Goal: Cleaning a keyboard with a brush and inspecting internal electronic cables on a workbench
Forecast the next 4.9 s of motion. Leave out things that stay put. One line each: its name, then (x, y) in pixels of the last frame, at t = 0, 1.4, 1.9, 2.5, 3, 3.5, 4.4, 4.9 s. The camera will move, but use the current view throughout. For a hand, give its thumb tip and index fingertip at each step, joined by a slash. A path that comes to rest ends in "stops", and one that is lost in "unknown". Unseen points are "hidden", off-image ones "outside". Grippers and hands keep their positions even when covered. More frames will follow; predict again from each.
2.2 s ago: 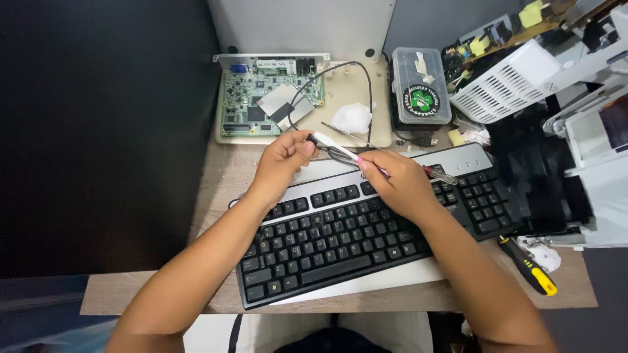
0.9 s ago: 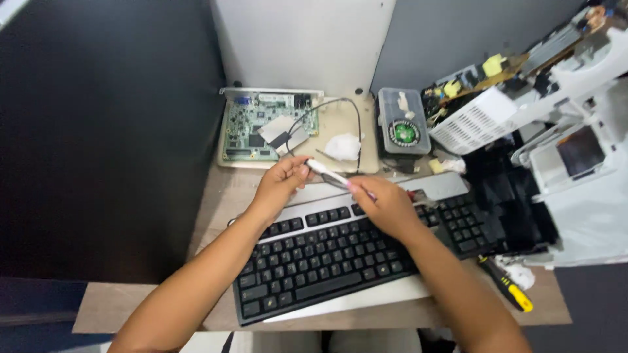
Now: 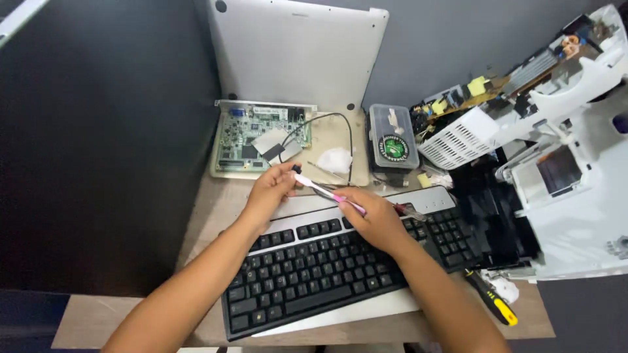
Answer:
left hand: (294, 176)/(296, 165) (300, 179)/(301, 162) (301, 177)/(302, 161) (294, 175)/(297, 162) (294, 176)/(292, 160) (294, 176)/(294, 162) (304, 186)/(299, 165) (298, 180)/(296, 160)

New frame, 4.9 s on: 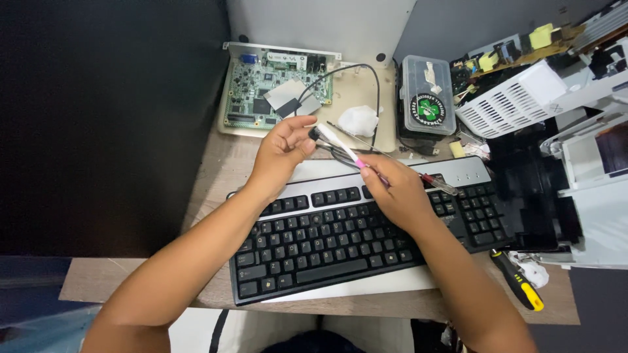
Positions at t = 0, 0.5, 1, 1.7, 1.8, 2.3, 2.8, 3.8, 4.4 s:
left hand: (316, 142)/(314, 118) (315, 142)/(314, 122) (316, 144)/(312, 124) (304, 133)/(309, 118) (307, 135)/(309, 119) (309, 136)/(316, 122) (309, 134)/(317, 127) (308, 138)/(312, 128) (310, 140)/(310, 124)

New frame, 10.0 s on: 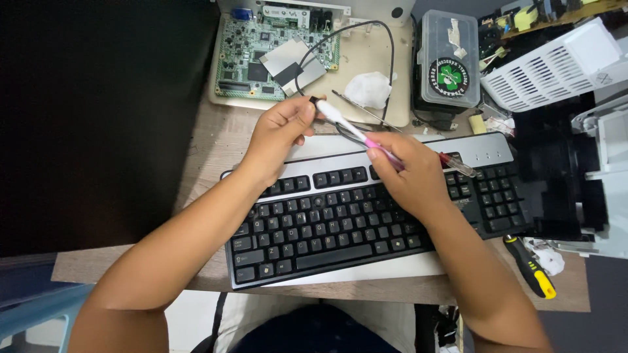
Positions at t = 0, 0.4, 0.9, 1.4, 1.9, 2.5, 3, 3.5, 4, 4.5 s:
left hand: (310, 106)/(318, 102) (310, 108)/(311, 96) (311, 113)/(309, 88) (320, 119)/(313, 93) (309, 109)/(312, 89) (314, 113)/(311, 92) (313, 115)/(312, 96) (311, 116)/(317, 96) (311, 115)/(318, 96) (306, 109)/(316, 94)

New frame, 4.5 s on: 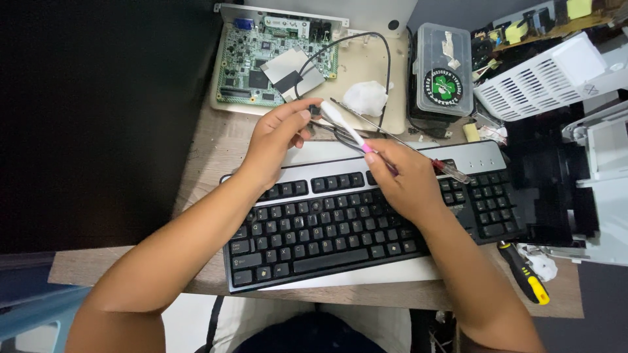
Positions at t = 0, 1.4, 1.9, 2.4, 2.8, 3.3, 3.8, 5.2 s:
left hand: (306, 116)/(316, 102) (315, 119)/(313, 98) (317, 123)/(313, 105) (316, 124)/(309, 102) (321, 125)/(315, 107) (315, 119)/(312, 103) (316, 117)/(314, 102) (306, 109)/(309, 103)

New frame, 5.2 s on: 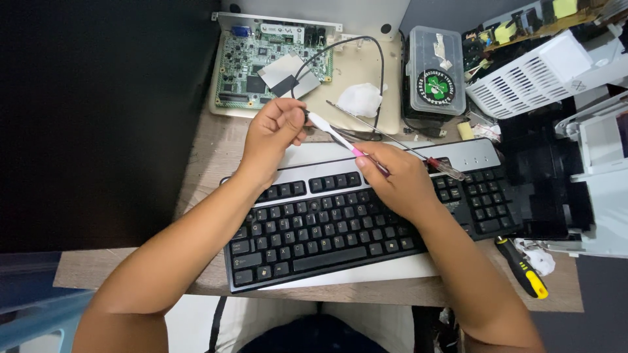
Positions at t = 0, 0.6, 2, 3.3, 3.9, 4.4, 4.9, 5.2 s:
left hand: (300, 111)/(304, 105) (307, 115)/(310, 102) (301, 114)/(306, 98) (250, 91)/(265, 88) (255, 93)/(270, 91) (255, 93)/(270, 90) (258, 94)/(271, 92) (261, 93)/(273, 93)
right hand: (360, 158)/(354, 149) (362, 156)/(357, 145) (346, 140)/(342, 126) (229, 216)/(234, 211) (237, 214)/(236, 209) (232, 213)/(236, 215) (229, 255)/(221, 242) (214, 255)/(212, 246)

